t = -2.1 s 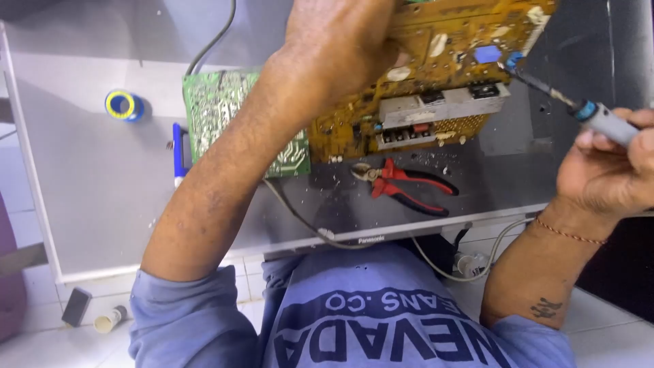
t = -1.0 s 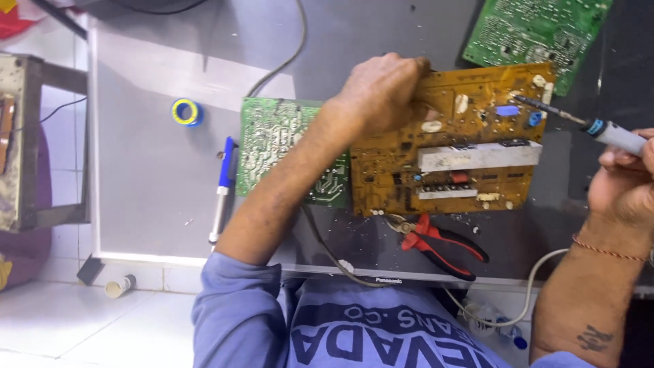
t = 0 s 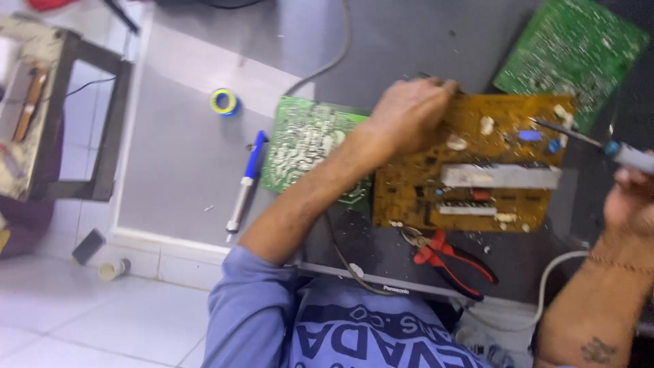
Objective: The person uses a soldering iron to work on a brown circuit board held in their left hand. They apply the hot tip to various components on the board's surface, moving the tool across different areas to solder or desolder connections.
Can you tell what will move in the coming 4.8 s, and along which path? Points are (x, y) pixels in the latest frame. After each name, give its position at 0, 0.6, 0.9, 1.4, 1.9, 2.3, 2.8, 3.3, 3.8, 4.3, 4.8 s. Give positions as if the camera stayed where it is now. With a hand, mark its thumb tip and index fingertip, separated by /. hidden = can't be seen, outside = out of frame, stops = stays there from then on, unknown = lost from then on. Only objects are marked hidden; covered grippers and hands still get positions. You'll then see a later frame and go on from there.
grey soldering iron: (627, 155) (623, 152) (623, 162) (615, 167) (613, 167) (611, 168) (620, 172) (585, 170) (582, 169) (581, 168) (584, 173)
left hand: (448, 129)/(446, 107) (442, 143)/(447, 91) (439, 153)/(447, 87) (440, 152)/(448, 85) (440, 149)/(447, 91) stops
right hand: outside outside outside (648, 174)/(653, 179) (645, 173)/(652, 177) (645, 175)/(650, 178) (651, 184)/(651, 188) (619, 174)/(626, 174) (612, 170)/(621, 171) (611, 171)/(622, 172) (615, 175)/(623, 176)

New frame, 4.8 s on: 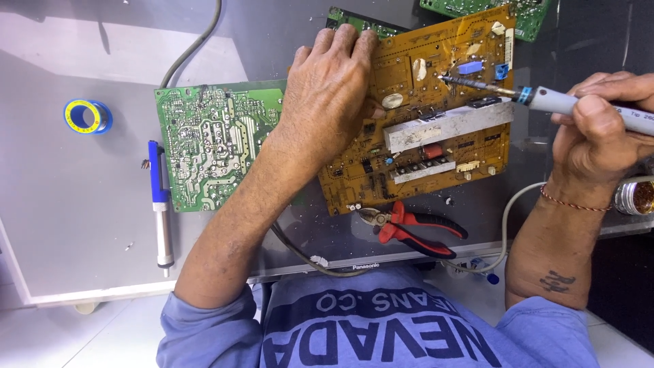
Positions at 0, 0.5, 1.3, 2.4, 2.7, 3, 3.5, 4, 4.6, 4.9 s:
grey soldering iron: (548, 100) (587, 86) (564, 100) (573, 87) (598, 81) (575, 88) (585, 88) (590, 93) (595, 81) (589, 84)
left hand: (376, 110)/(368, 38) (378, 113)/(370, 36) (381, 116)/(367, 36) (380, 116)/(369, 37) (379, 115)/(369, 41) (379, 115)/(368, 39) (377, 113)/(368, 43) (380, 119)/(366, 45) (412, 116)/(387, 28) (438, 138)/(422, 46)
right hand: (582, 97)/(592, 96) (624, 97)/(624, 101) (594, 96)/(607, 98) (610, 81)/(619, 85) (635, 81)/(644, 88) (611, 84)/(621, 89) (624, 84)/(628, 92) (628, 89)/(634, 95) (629, 85)/(636, 78) (627, 81)/(631, 84)

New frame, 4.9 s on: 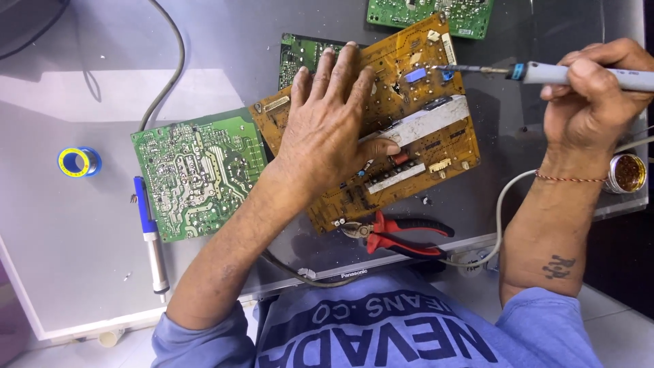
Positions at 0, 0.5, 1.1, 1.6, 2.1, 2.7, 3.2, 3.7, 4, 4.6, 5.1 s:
grey soldering iron: (542, 74) (531, 78) (523, 81) (521, 83) (523, 82) (510, 99) (515, 92) (509, 99) (501, 109) (495, 116) (490, 119)
right hand: (576, 66)/(581, 69) (560, 71)/(564, 71) (551, 72)/(556, 71) (548, 73)/(555, 75) (550, 76)/(555, 73) (533, 88)/(538, 89) (543, 82)/(548, 90) (534, 89)/(537, 99) (521, 103)/(525, 104) (509, 109)/(513, 115) (502, 114)/(506, 120)

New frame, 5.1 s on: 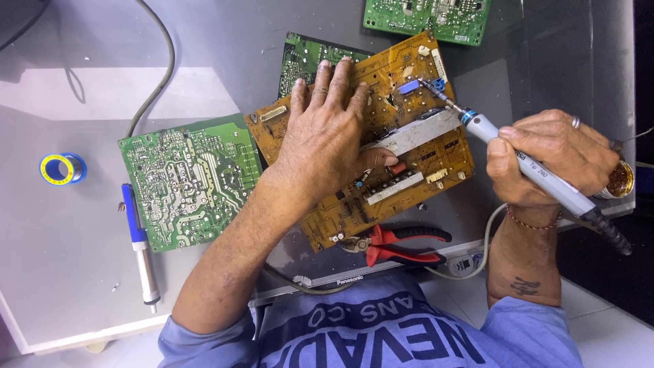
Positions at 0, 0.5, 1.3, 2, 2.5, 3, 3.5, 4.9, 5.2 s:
grey soldering iron: (487, 132) (484, 137) (480, 140) (490, 128) (491, 130) (486, 132) (494, 131) (539, 53) (559, 60)
right hand: (500, 128)/(504, 133) (492, 137)/(494, 140) (492, 138)/(489, 143) (501, 125)/(507, 130) (503, 124)/(506, 129) (498, 127)/(498, 135) (513, 128)/(515, 135) (587, 52)/(571, 48) (612, 47)/(589, 57)

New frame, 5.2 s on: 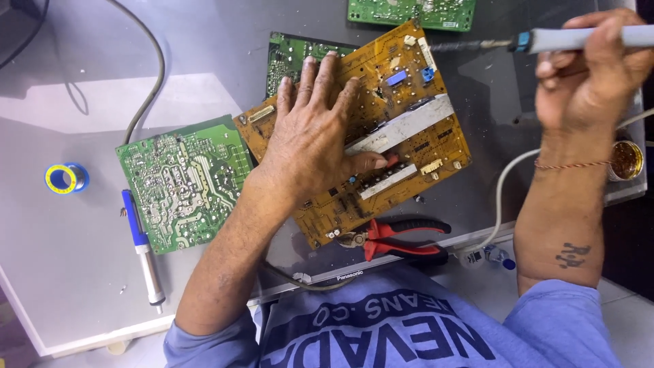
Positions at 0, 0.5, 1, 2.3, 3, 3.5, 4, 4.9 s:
brown circuit board: (356, 133) (358, 130) (355, 135) (349, 147) (348, 144) (346, 147) stops
grey soldering iron: (550, 40) (518, 37) (533, 30) (527, 78) (514, 67) (518, 61) (511, 63) (519, 93)
left hand: (385, 163)/(357, 76) (383, 160)/(371, 92) (376, 172)/(359, 82) (360, 182)/(367, 111) (357, 183)/(371, 127) (355, 181)/(366, 127) stops
right hand: (602, 22)/(582, 34) (545, 14)/(559, 24) (566, 11)/(578, 12) (562, 56)/(569, 58) (538, 42)/(549, 50) (543, 38)/(548, 45) (532, 41)/(536, 46) (546, 76)/(558, 81)

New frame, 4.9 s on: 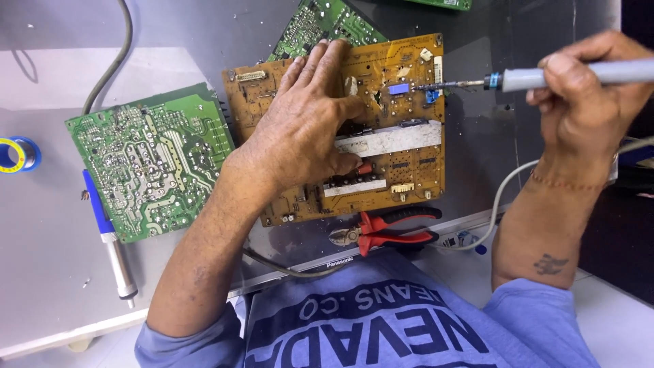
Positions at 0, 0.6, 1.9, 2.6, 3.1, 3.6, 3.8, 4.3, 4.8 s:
grey soldering iron: (521, 79) (500, 133) (486, 153) (479, 154) (484, 154) (477, 160) (475, 159) (480, 160) (484, 155)
right hand: (551, 62)/(561, 68) (527, 129)/(530, 133) (498, 157)/(504, 152) (490, 159)/(496, 153) (496, 159)/(501, 154) (485, 169)/(492, 163) (478, 168)/(486, 161) (487, 169)/(496, 162) (495, 161)/(499, 157)

